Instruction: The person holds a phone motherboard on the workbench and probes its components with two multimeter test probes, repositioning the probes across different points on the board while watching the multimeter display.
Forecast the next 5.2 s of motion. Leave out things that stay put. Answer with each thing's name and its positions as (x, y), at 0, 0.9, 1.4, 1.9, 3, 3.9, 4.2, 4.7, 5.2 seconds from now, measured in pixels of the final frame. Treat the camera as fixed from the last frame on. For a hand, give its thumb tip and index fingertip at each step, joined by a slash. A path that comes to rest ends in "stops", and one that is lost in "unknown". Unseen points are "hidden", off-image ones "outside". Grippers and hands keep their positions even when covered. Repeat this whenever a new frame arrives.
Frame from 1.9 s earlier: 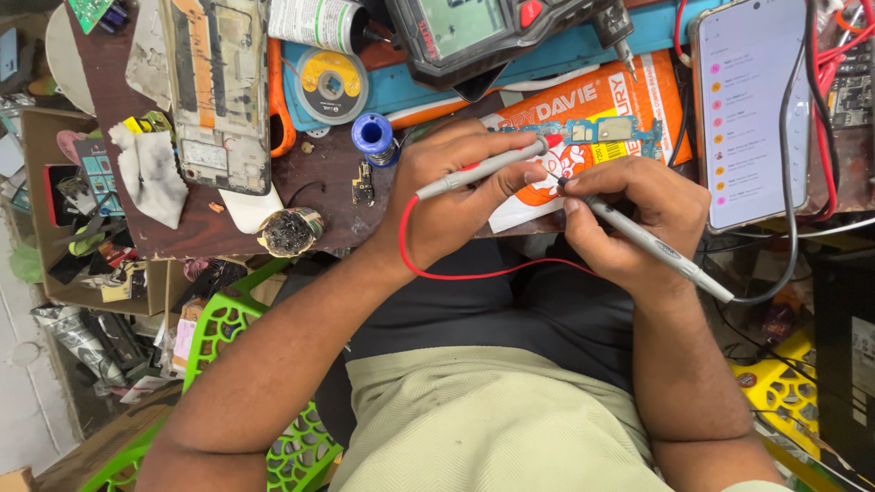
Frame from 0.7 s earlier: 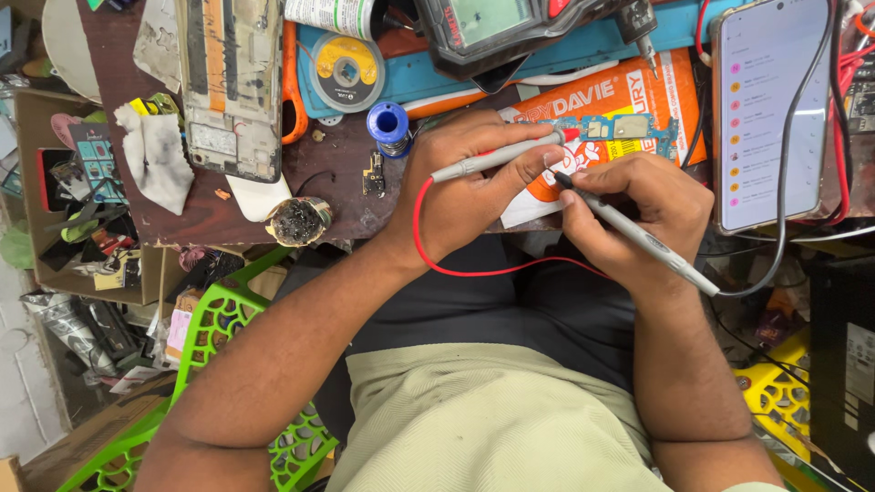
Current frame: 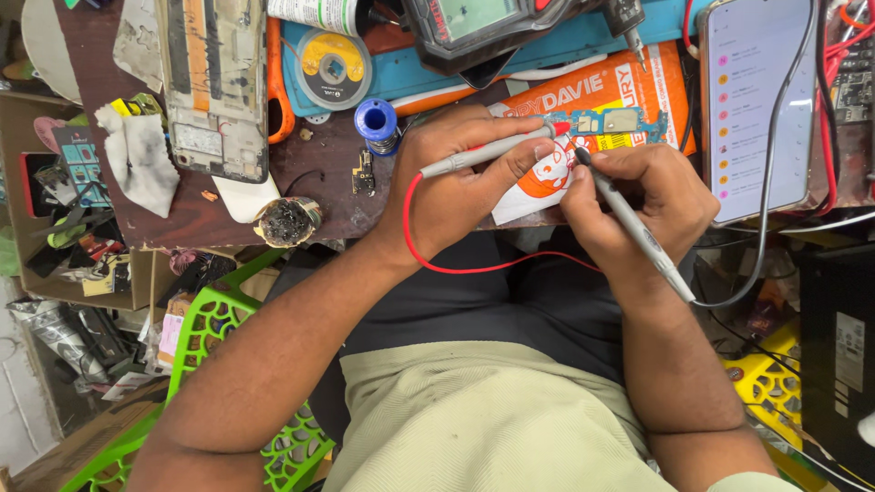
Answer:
grey test probe with black tip and lead: (634, 225) (640, 224) (641, 224) (625, 230) (845, 202) (821, 194) (807, 194) (804, 194) (802, 168)
right hand: (583, 166)/(606, 170) (588, 161)/(611, 170) (585, 162)/(608, 168) (577, 168)/(597, 172) (755, 146)/(770, 144) (705, 158)/(731, 174) (694, 156)/(723, 170) (697, 153)/(727, 169) (698, 128)/(732, 134)

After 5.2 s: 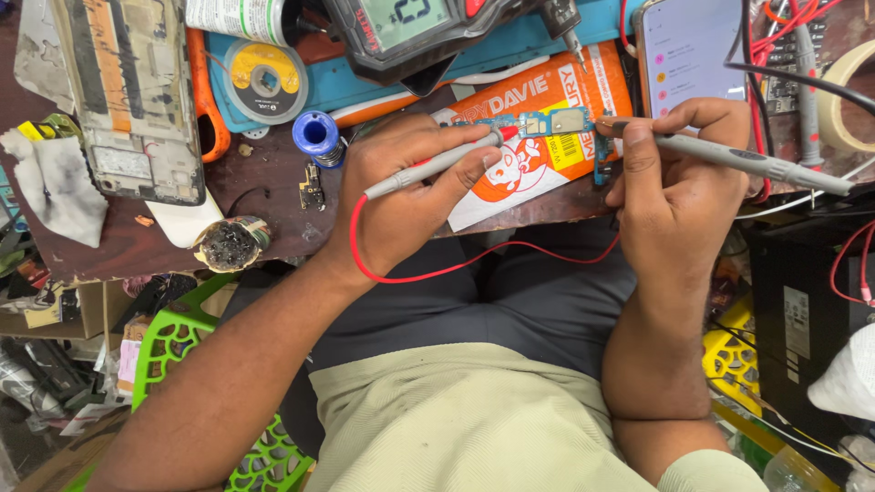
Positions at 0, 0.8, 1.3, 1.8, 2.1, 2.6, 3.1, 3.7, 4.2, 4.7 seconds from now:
grey test probe with red tip and lead: (437, 164) (441, 163) (440, 165) (441, 164) (442, 163) (443, 162) (441, 163) (362, 190) (385, 175) (382, 227)
grey test probe with black tip and lead: (731, 157) (715, 156) (721, 153) (713, 149) (713, 148) (676, 167) (649, 182) (657, 172) (687, 190) (657, 191)
blue phone motherboard: (535, 124) (535, 124) (535, 124) (535, 124) (535, 124) (535, 124) (535, 124) (510, 125) stops
left hand: (492, 161)/(482, 131) (496, 161)/(486, 131) (497, 162)/(487, 130) (496, 161)/(487, 127) (497, 161)/(487, 128) (497, 160)/(487, 128) (496, 162)/(486, 126) (403, 151)/(400, 133) (424, 136)/(422, 103) (419, 187)/(406, 178)
right hand: (636, 122)/(668, 126) (625, 119)/(654, 124) (628, 115)/(661, 121) (624, 112)/(656, 118) (622, 116)/(653, 122) (587, 137)/(618, 145) (569, 137)/(595, 148) (579, 135)/(604, 143) (612, 145)/(642, 151) (587, 148)/(609, 137)

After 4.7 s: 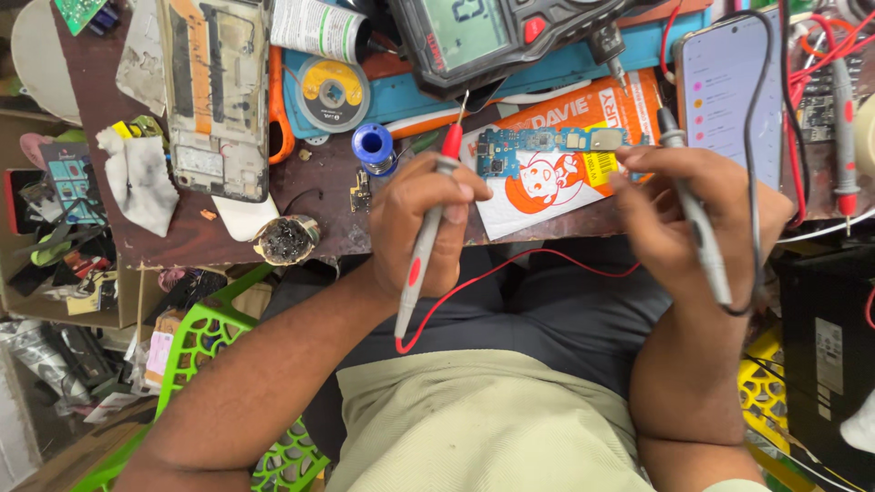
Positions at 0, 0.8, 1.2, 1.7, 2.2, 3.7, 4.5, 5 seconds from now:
grey test probe with red tip and lead: (428, 232) (448, 261) (444, 251) (439, 240) (443, 232) (451, 249) stops
grey test probe with black tip and lead: (694, 212) (676, 244) (636, 250) (590, 193) (703, 227) (727, 203) (708, 208) (704, 211)
blue phone motherboard: (558, 139) (611, 168) (553, 155) (539, 160) (557, 170) stops
left hand: (464, 197)/(455, 187) (490, 224)/(481, 216) (479, 220)/(473, 212) (478, 227)/(488, 173) (487, 193)/(483, 196) (498, 199)/(491, 193) stops
right hand: (625, 168)/(648, 158) (612, 208)/(651, 218) (555, 212)/(595, 222) (555, 173)/(580, 178) (718, 217)/(694, 182) (628, 180)/(655, 180) (610, 185)/(637, 189) (609, 186)/(636, 189)

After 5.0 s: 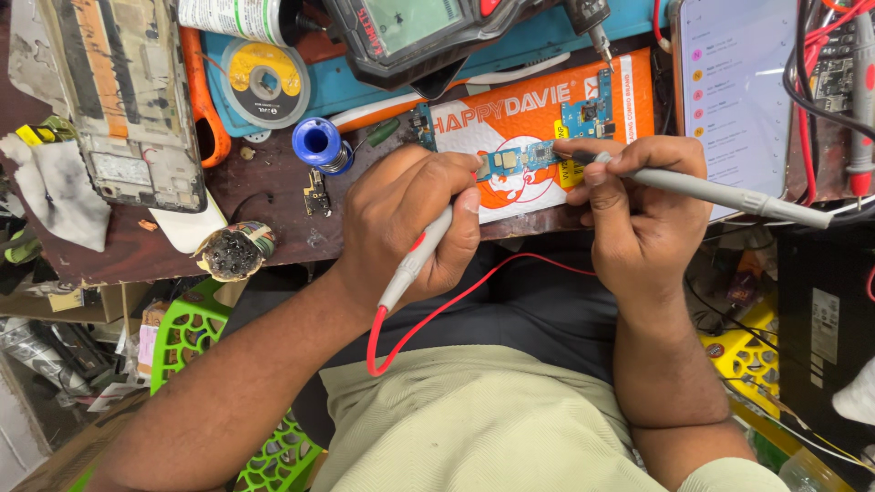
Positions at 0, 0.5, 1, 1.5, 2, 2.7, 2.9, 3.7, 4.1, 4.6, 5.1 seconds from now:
grey test probe with black tip and lead: (701, 189) (709, 180) (707, 177) (706, 180) (710, 178) (712, 174) stops
right hand: (596, 163)/(626, 167) (603, 154)/(632, 159) (600, 154)/(628, 157) (601, 154)/(630, 162) (607, 153)/(633, 161) stops

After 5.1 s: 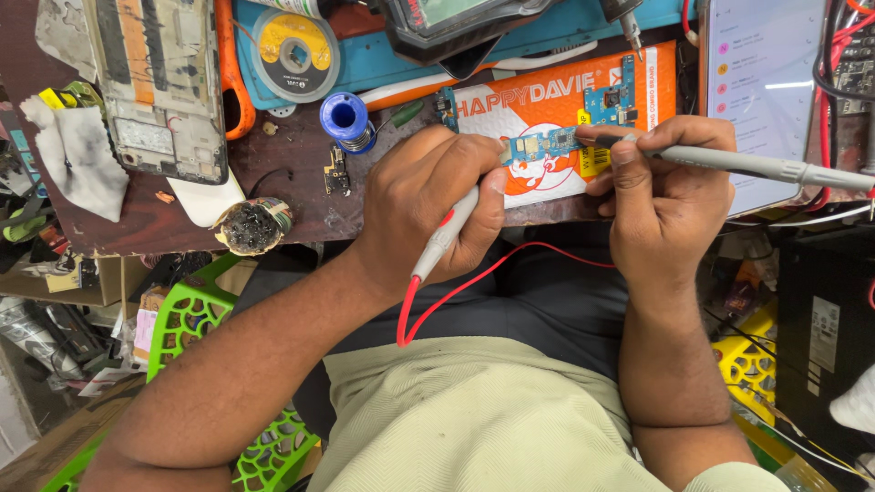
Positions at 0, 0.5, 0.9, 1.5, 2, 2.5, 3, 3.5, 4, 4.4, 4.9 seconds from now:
grey test probe with black tip and lead: (734, 163) (733, 161) (733, 161) (732, 164) (733, 161) (733, 161) (734, 184) (726, 145) (723, 199) (730, 214) (630, 278)
right hand: (625, 140)/(654, 147) (626, 137)/(656, 145) (627, 139)/(659, 136) (623, 139)/(657, 137) (625, 136)/(660, 137) (625, 135)/(658, 136) (625, 147)/(662, 151) (620, 131)/(659, 134) (617, 140)/(660, 157) (615, 142)/(657, 148) (566, 179)/(599, 199)

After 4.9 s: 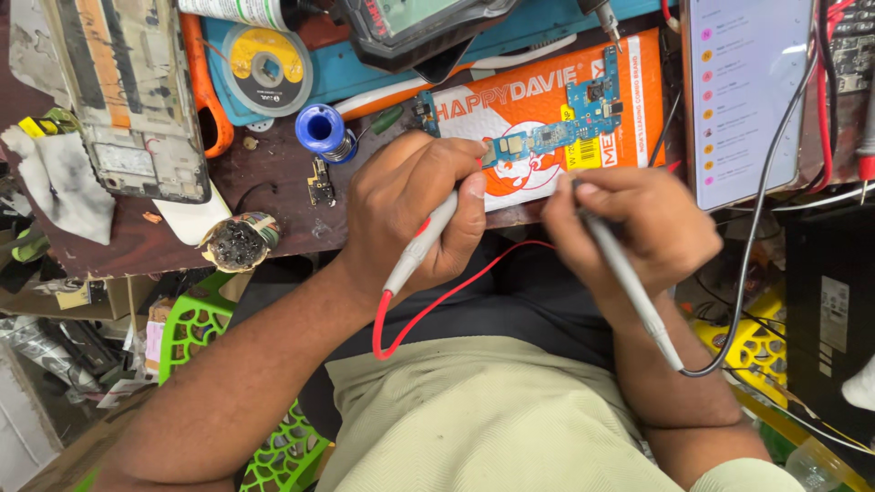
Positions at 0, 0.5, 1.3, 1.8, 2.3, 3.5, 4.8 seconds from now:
grey test probe with black tip and lead: (625, 272) (629, 248) (629, 245) (626, 245) (628, 244) (626, 236) (627, 234)
right hand: (556, 175)/(590, 193) (558, 159)/(591, 176) (560, 157)/(589, 174) (559, 160)/(587, 174) (559, 158)/(588, 173) (559, 152)/(585, 164) (560, 151)/(587, 164)

